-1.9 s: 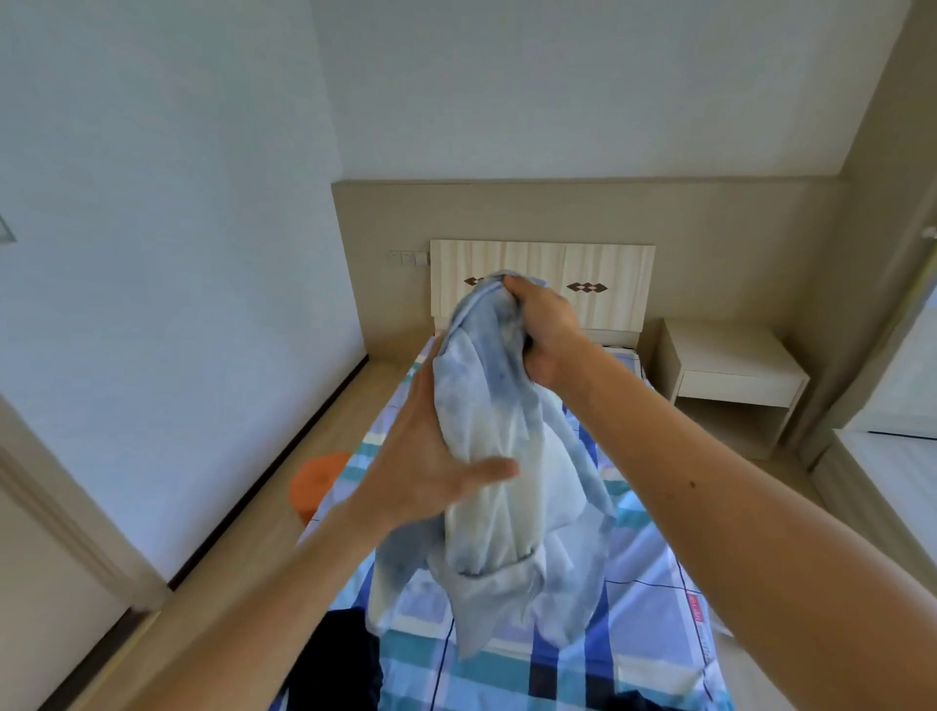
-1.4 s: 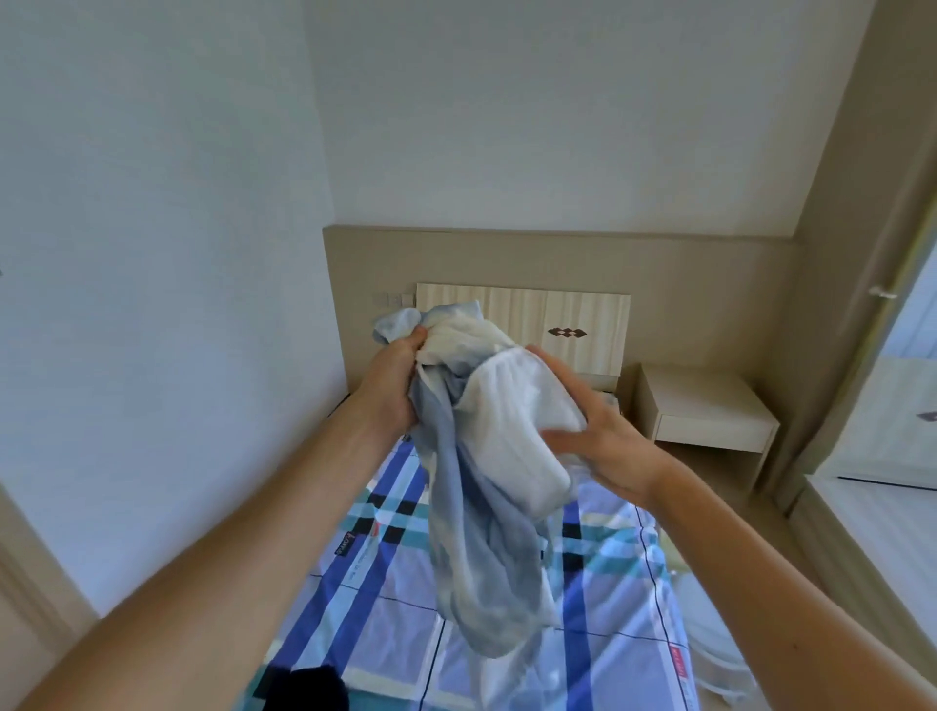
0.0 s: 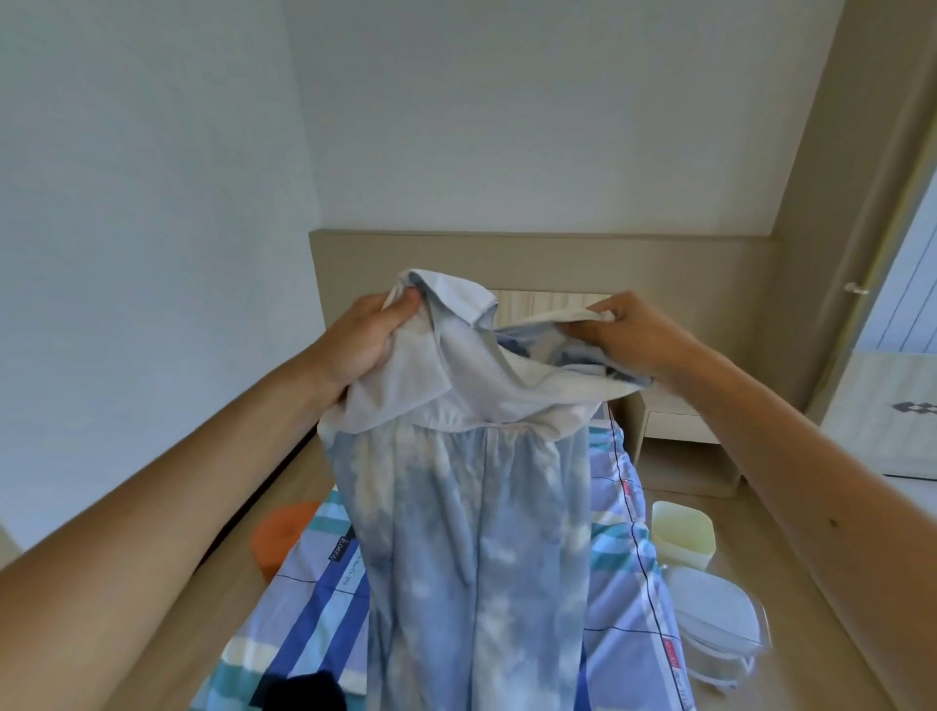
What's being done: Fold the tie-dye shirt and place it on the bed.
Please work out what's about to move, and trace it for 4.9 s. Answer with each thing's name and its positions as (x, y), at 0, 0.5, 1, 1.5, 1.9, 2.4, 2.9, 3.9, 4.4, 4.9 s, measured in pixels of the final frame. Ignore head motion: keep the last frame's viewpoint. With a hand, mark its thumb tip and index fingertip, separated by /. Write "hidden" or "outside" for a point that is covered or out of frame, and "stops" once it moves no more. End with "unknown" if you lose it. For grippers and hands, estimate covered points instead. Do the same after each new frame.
blue and white tie-dye shirt: (476, 491) (430, 450) (439, 443) (450, 453) (470, 454) (452, 465) (451, 474) (448, 516) (432, 487) (453, 487)
left hand: (420, 286)/(439, 318) (432, 272)/(451, 290) (394, 291)/(414, 308) (425, 302)/(422, 324) (417, 280)/(403, 275) (356, 239)/(353, 270) (367, 333)/(355, 282) (344, 315)/(328, 355) (310, 320)/(330, 329) (414, 279)/(431, 292)
right hand: (554, 319)/(580, 351) (480, 434)/(491, 427) (525, 395)/(510, 399) (507, 389)/(531, 362) (605, 316)/(601, 306) (589, 283)/(600, 283) (607, 268)/(598, 270) (613, 468)/(539, 398) (561, 313)/(559, 326) (440, 291)/(432, 291)

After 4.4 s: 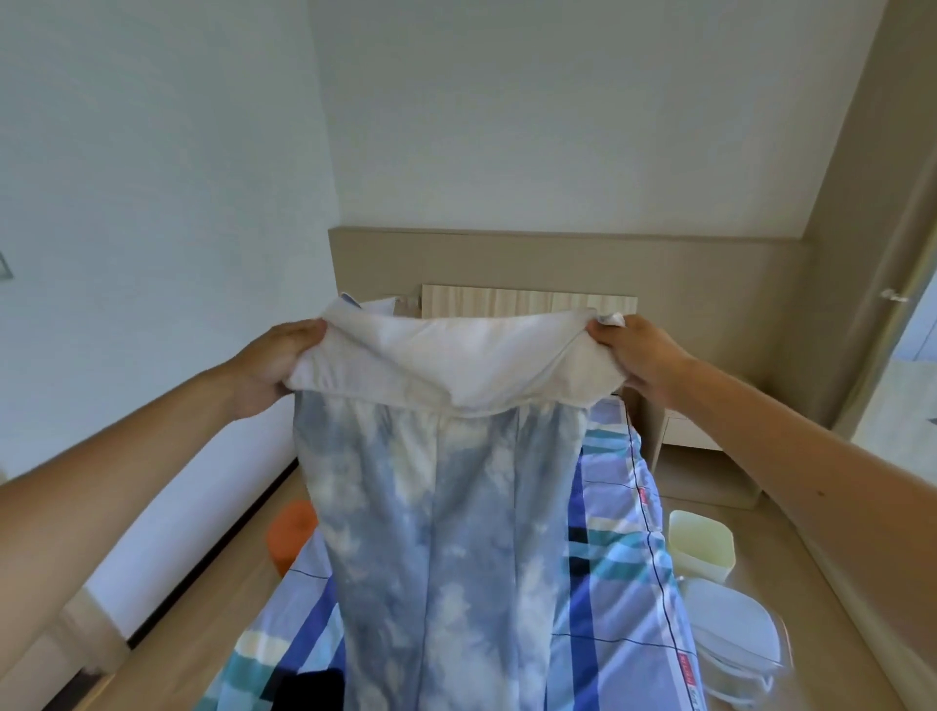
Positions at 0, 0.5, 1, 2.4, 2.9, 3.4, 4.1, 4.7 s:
blue and white tie-dye shirt: (447, 498) (469, 501) (475, 468) (469, 609) (477, 664) (487, 710) outside outside
left hand: (327, 324)/(347, 333) (433, 285)/(450, 298) (453, 332)/(453, 298) (419, 612)/(431, 612) (464, 685)/(465, 664) outside outside outside/(459, 689)
right hand: (584, 321)/(581, 335) (459, 298)/(451, 297) (486, 395)/(476, 337) (490, 675)/(495, 643) outside/(507, 699) outside outside outside/(530, 702)

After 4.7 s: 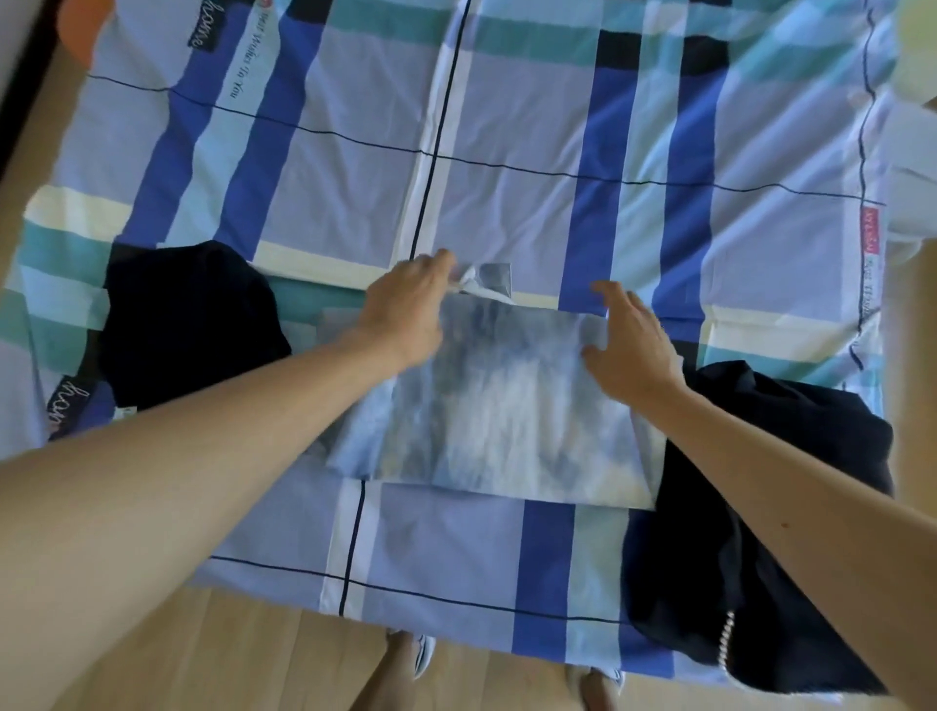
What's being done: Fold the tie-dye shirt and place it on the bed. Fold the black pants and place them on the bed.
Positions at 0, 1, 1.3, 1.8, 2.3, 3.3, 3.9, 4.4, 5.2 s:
blue and white tie-dye shirt: (498, 399) (422, 385) (398, 392) (411, 396) (483, 414) (785, 533) (753, 538) (759, 496) (759, 496)
left hand: (422, 314)/(453, 270) (456, 429)/(473, 418) (304, 349)/(356, 371) (359, 370)/(323, 359) (469, 403)/(459, 388) (877, 631)/(870, 487) (768, 666)/(777, 509) (794, 653)/(811, 496) (276, 392)/(222, 321)
right hand: (591, 347)/(594, 288) (437, 389)/(448, 378) (313, 419)/(326, 398) (407, 401)/(468, 338) (504, 430)/(527, 385) (862, 562)/(890, 506) (774, 591)/(829, 507) (826, 553)/(873, 490) (377, 399)/(380, 321)

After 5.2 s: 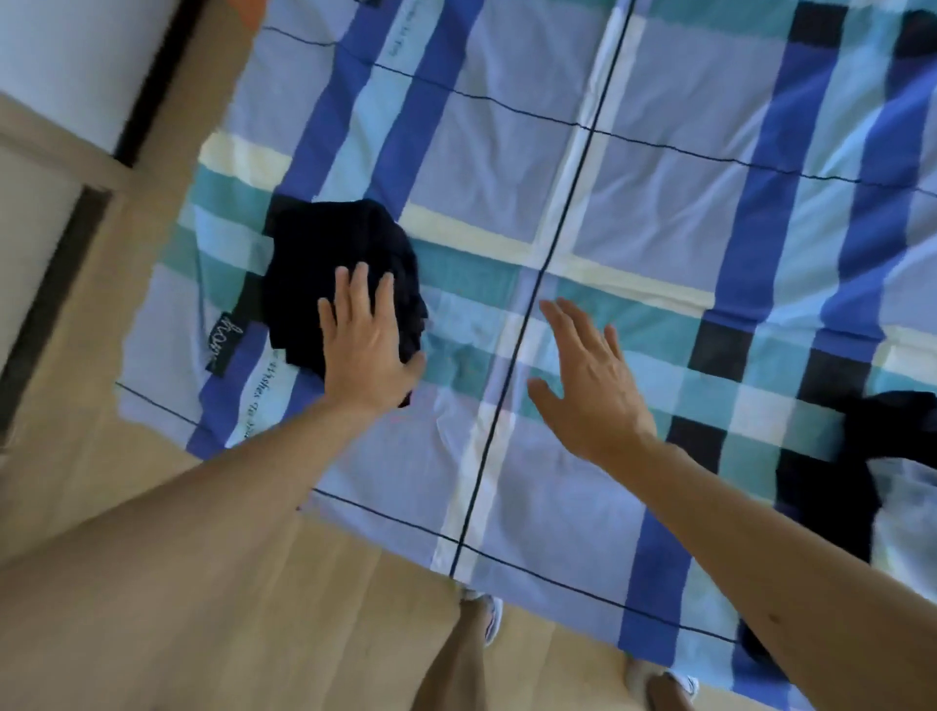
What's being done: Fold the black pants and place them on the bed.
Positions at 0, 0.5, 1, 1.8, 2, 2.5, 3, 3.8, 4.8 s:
black pants: (341, 286) (382, 300) (536, 393) hidden hidden hidden hidden hidden hidden
left hand: (420, 354)/(382, 278) (341, 311)/(341, 262) (505, 364)/(483, 333) unknown
right hand: (534, 376)/(548, 298) (433, 369)/(446, 299) (513, 376)/(544, 341) unknown

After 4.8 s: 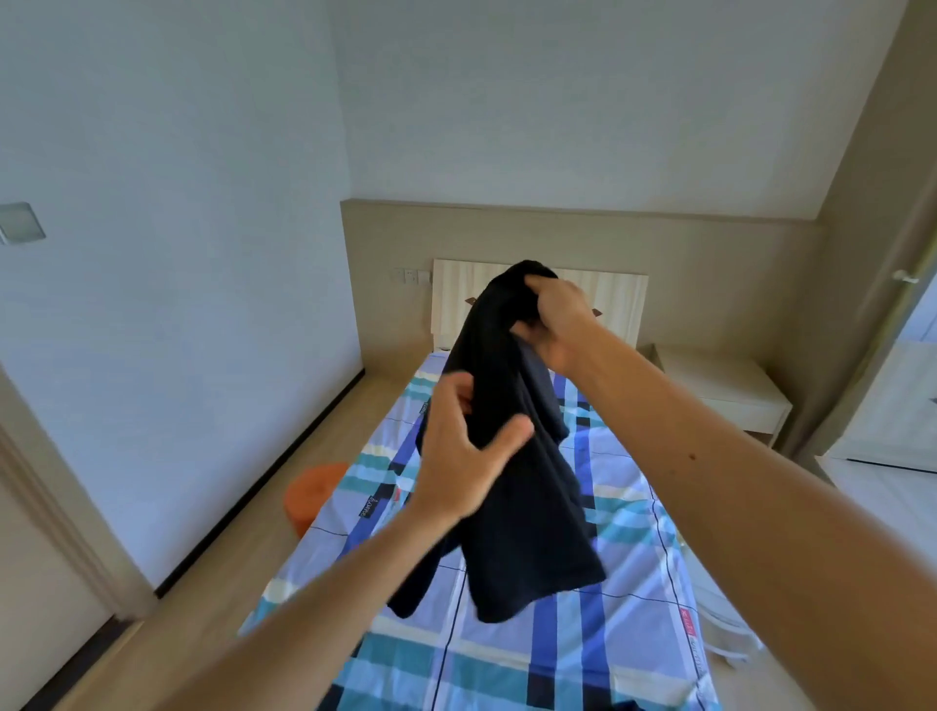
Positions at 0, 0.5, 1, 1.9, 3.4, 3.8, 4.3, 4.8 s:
black pants: (509, 447) (521, 484) (453, 505) (477, 461) (510, 481) (503, 490) (482, 496) (500, 444)
left hand: (525, 421)/(486, 387) (489, 368)/(500, 369) (501, 339)/(499, 370) (484, 322)/(468, 343) (472, 373)/(464, 388) (505, 380)/(495, 408) (470, 411)/(500, 405) (466, 380)/(474, 372)
right hand: (519, 285)/(510, 283) (491, 355)/(492, 351) (520, 377)/(508, 358) (550, 383)/(542, 372) (576, 369)/(596, 384) (524, 395)/(535, 408) (514, 433)/(504, 387) (505, 373)/(514, 359)

